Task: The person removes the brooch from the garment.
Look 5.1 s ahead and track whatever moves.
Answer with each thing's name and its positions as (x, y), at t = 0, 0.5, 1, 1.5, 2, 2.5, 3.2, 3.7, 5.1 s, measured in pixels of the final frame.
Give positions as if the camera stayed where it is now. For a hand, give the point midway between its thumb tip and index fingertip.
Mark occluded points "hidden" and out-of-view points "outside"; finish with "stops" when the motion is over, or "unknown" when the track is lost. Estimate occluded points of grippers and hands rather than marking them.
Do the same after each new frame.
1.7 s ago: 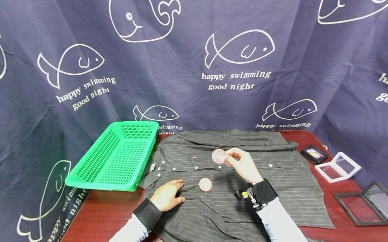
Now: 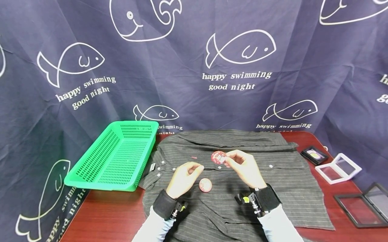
red round badge with white pattern: (219, 157) (216, 159) (212, 163) (211, 165) stops
right hand: (228, 159) (226, 161) (222, 164) (221, 165) (221, 165) (226, 157) (217, 161) (215, 165) (214, 167)

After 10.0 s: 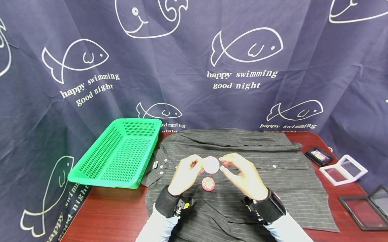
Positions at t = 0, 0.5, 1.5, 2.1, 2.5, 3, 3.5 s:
red round badge with white pattern: (211, 165) (211, 165) (216, 165) (233, 163) (250, 162) (277, 162) (304, 164)
left hand: (208, 165) (208, 165) (213, 167) (208, 170) (202, 171) (196, 178) (196, 190)
right hand: (225, 166) (222, 168) (228, 170) (244, 168) (261, 167) (287, 169) (313, 169)

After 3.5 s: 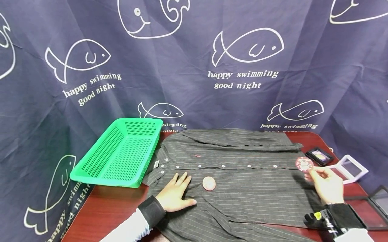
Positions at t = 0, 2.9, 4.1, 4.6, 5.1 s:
red round badge with white pattern: (304, 164) (338, 173) stops
white hinged display case: (346, 171) (346, 171) (342, 170) (340, 171) (333, 172)
right hand: (313, 169) (351, 160) (366, 169) (361, 167) (345, 172)

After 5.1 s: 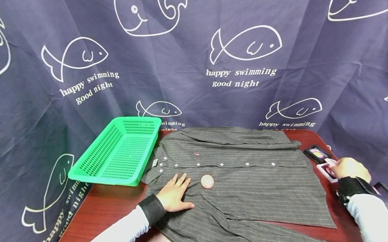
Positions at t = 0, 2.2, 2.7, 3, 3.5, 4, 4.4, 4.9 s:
right hand: (342, 169) (321, 158) (284, 150) (260, 155) (232, 166) (218, 178) (214, 181) (215, 183)

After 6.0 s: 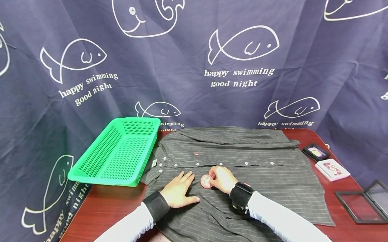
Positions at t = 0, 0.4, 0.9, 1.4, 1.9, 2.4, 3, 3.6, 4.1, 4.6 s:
red round badge with yellow pattern: (207, 182) (207, 181) (207, 182) (207, 181) (207, 178) (206, 180) (207, 187) (207, 189) stops
right hand: (215, 180) (215, 179) (216, 179) (216, 179) (215, 178) (215, 181) (216, 190) (216, 194) stops

